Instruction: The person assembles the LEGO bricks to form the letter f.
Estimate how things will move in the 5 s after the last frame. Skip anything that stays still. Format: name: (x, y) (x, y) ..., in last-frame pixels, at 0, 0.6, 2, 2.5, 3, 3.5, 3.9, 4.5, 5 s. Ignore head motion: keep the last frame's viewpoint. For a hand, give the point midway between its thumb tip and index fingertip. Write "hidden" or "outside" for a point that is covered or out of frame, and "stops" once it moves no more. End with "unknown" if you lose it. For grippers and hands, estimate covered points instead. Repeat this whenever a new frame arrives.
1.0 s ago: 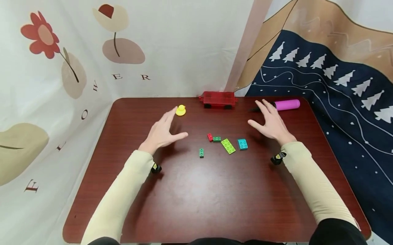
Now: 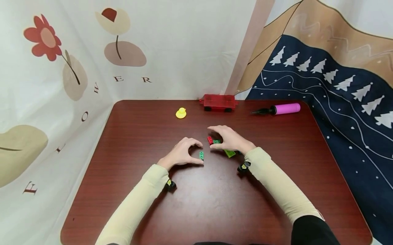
small green LEGO brick: (201, 156) (202, 156) (203, 152) (203, 146) (202, 144) hidden hidden hidden hidden
left hand: (197, 156) (197, 158) (198, 153) (198, 146) stops
right hand: (204, 137) (203, 141) (202, 140) (200, 142) (197, 144) stops

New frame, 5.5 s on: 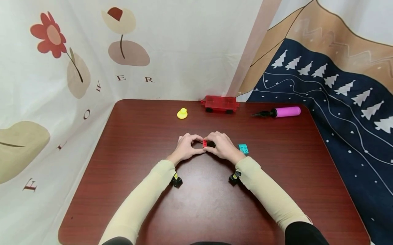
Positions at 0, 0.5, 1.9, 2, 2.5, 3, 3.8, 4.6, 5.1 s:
lime green LEGO plate: (230, 154) (230, 154) (230, 154) (230, 154) (228, 150) (228, 149) (228, 148) (231, 145) (227, 140)
right hand: (197, 145) (198, 145) (211, 144) (212, 145) (217, 149) (221, 150) (223, 149) (223, 145) (218, 139)

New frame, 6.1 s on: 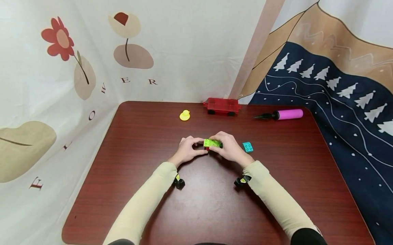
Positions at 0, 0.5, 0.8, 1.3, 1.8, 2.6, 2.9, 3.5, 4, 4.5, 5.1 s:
right hand: (203, 144) (203, 145) (203, 145) (202, 145) (202, 145) (202, 146) (202, 146) (214, 134) (213, 145) stops

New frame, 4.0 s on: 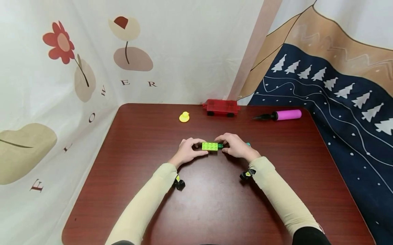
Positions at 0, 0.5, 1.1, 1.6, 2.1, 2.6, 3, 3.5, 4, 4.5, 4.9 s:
small green LEGO brick: (220, 146) (220, 146) (221, 144) (221, 143) (222, 141) (218, 139) (212, 143) (209, 144) stops
right hand: (213, 146) (212, 147) (213, 146) (213, 144) (214, 142) (210, 140) (204, 144) (201, 145) stops

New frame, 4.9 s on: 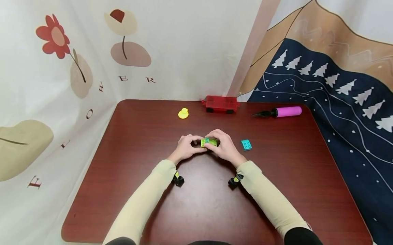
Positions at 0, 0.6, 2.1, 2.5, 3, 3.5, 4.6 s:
turquoise LEGO brick: (246, 144) (246, 144) (246, 145) (245, 146) (241, 149) (239, 148) (227, 140)
right hand: (199, 142) (201, 142) (240, 143) (237, 147) (237, 148) (233, 150) (221, 141)

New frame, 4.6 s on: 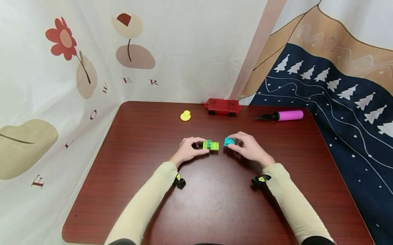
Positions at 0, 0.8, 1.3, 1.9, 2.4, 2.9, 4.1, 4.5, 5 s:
turquoise LEGO brick: (230, 142) (214, 141) stops
right hand: (223, 143) (207, 141) (206, 142) stops

